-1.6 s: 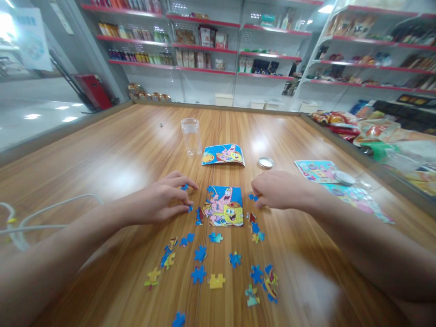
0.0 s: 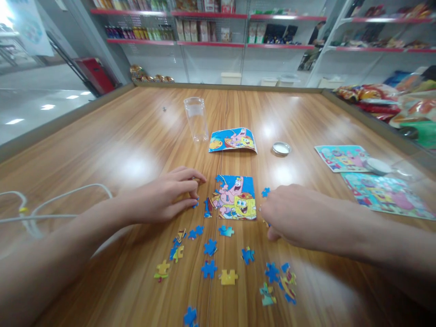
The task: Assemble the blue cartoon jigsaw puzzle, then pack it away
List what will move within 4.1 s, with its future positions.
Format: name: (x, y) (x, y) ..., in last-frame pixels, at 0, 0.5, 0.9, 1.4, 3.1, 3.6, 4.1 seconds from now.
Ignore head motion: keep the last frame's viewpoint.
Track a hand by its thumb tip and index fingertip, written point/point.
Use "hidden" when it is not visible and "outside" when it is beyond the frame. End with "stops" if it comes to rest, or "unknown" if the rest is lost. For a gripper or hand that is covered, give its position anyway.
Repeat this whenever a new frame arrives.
left hand: (195, 202)/(193, 203) (195, 202)/(193, 203) (187, 191)/(171, 202) (189, 196)/(183, 207) unknown
right hand: (273, 224)/(279, 227) (271, 224)/(278, 228) (273, 226)/(280, 228) (273, 228)/(282, 228) (269, 235)/(268, 224) (272, 234)/(277, 227) (274, 229)/(280, 230)

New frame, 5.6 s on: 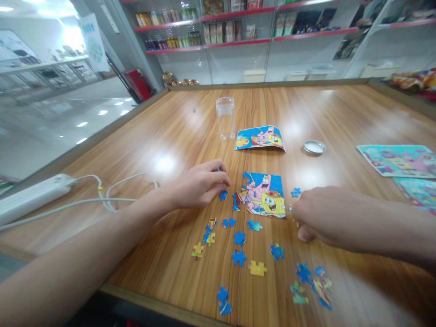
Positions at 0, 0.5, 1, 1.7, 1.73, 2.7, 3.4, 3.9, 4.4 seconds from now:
left hand: (223, 187)/(229, 189) (225, 193)/(223, 194) (225, 194)/(229, 198) (222, 191)/(223, 194) (222, 191)/(223, 195) (221, 195)/(229, 197) (225, 201)/(246, 205) (225, 201)/(246, 209) (225, 202)/(245, 209)
right hand: (304, 230)/(310, 230) (305, 232)/(312, 232) (304, 231)/(311, 230) (322, 190)/(337, 192) (321, 193)/(334, 193) (299, 205)/(308, 198) (296, 211)/(294, 209) (304, 205)/(297, 205) (300, 210)/(296, 209)

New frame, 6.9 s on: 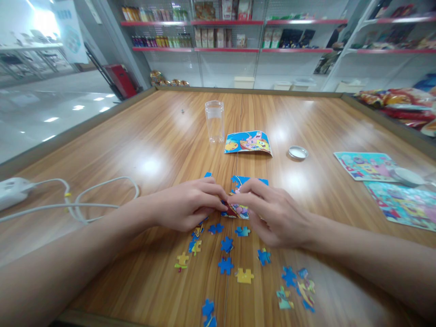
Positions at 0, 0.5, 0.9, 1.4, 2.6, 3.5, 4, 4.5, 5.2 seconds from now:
small blue puzzle piece: (208, 174) (208, 174) (208, 174) (207, 176) (211, 183) (212, 185) (212, 185) (216, 183) (221, 179)
blue puzzle piece: hidden hidden hidden (202, 218) (202, 218) (204, 217) (207, 206) (219, 183) (227, 184)
left hand: (212, 210)/(234, 216) (212, 210)/(233, 217) (211, 210)/(233, 216) (205, 181)/(212, 174) (210, 186)/(212, 185) (209, 218)/(206, 222) (210, 212)/(208, 205) (221, 188)/(222, 182) (217, 181)/(225, 174)
right hand: (252, 214)/(233, 205) (253, 216)/(233, 211) (253, 212)/(235, 205) (273, 184)/(262, 182) (256, 193)/(246, 189) (256, 196)/(250, 197) (256, 196)/(250, 197) (253, 197)/(251, 200) (252, 198)/(249, 200)

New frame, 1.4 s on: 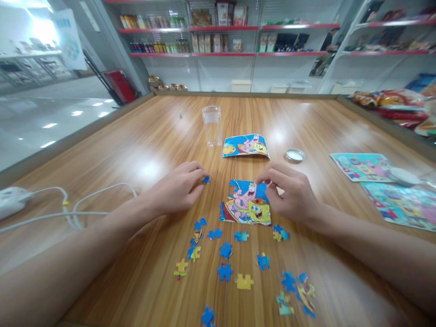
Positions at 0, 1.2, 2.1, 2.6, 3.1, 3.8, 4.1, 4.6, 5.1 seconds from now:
small blue puzzle piece: (206, 180) (209, 187) (211, 190) (211, 190) (214, 187) (219, 183) (215, 184) (208, 185) (206, 186)
blue puzzle piece: (202, 223) (202, 223) (204, 222) (206, 211) (218, 186) (226, 188) (225, 188) (215, 189) (213, 195)
left hand: (204, 185)/(211, 178) (209, 190)/(211, 189) (208, 223)/(205, 227) (209, 217)/(207, 209) (220, 192)/(221, 186) (216, 185)/(224, 178) (220, 191)/(226, 185) (212, 192)/(215, 188) (210, 198)/(213, 194)
right hand: (271, 187)/(260, 185) (254, 197)/(245, 192) (254, 200)/(249, 200) stops

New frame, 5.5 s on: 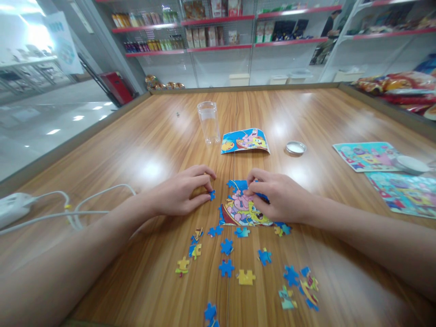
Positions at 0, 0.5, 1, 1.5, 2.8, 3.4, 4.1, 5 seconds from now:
blue and orange striped puzzle piece: (198, 233) (198, 233) (200, 230) (208, 220) (225, 199) stops
left hand: (209, 197)/(212, 195) (206, 198)/(210, 196) (203, 237)/(201, 229) (206, 219)/(208, 221) (222, 203)/(225, 200) (219, 198)/(228, 192) (213, 205)/(231, 209) (212, 211)/(231, 218)
right hand: (253, 197)/(251, 199) (253, 197)/(251, 201) (253, 197)/(250, 198) (253, 197)/(250, 197) (252, 197)/(249, 196) (251, 196)/(250, 196) (250, 196)/(248, 195) (315, 299)/(310, 307)

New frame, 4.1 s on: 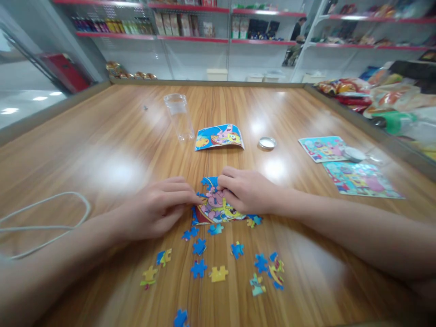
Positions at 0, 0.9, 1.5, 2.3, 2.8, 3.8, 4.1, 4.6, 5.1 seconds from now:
left hand: (185, 206)/(204, 207) (185, 212)/(205, 216) (183, 211)/(207, 217) (183, 212)/(204, 217) (182, 212)/(206, 217) (183, 218)/(189, 220) (190, 250)/(203, 219) (205, 213)/(213, 209) (204, 217)/(211, 213)
right hand: (225, 192)/(224, 191) (281, 281)/(277, 289) (267, 195)/(279, 190) (255, 227)/(258, 219) (252, 227)/(254, 220) (229, 201)/(222, 204) (231, 204)/(225, 203) (227, 196)/(221, 197) (225, 202)/(223, 202)

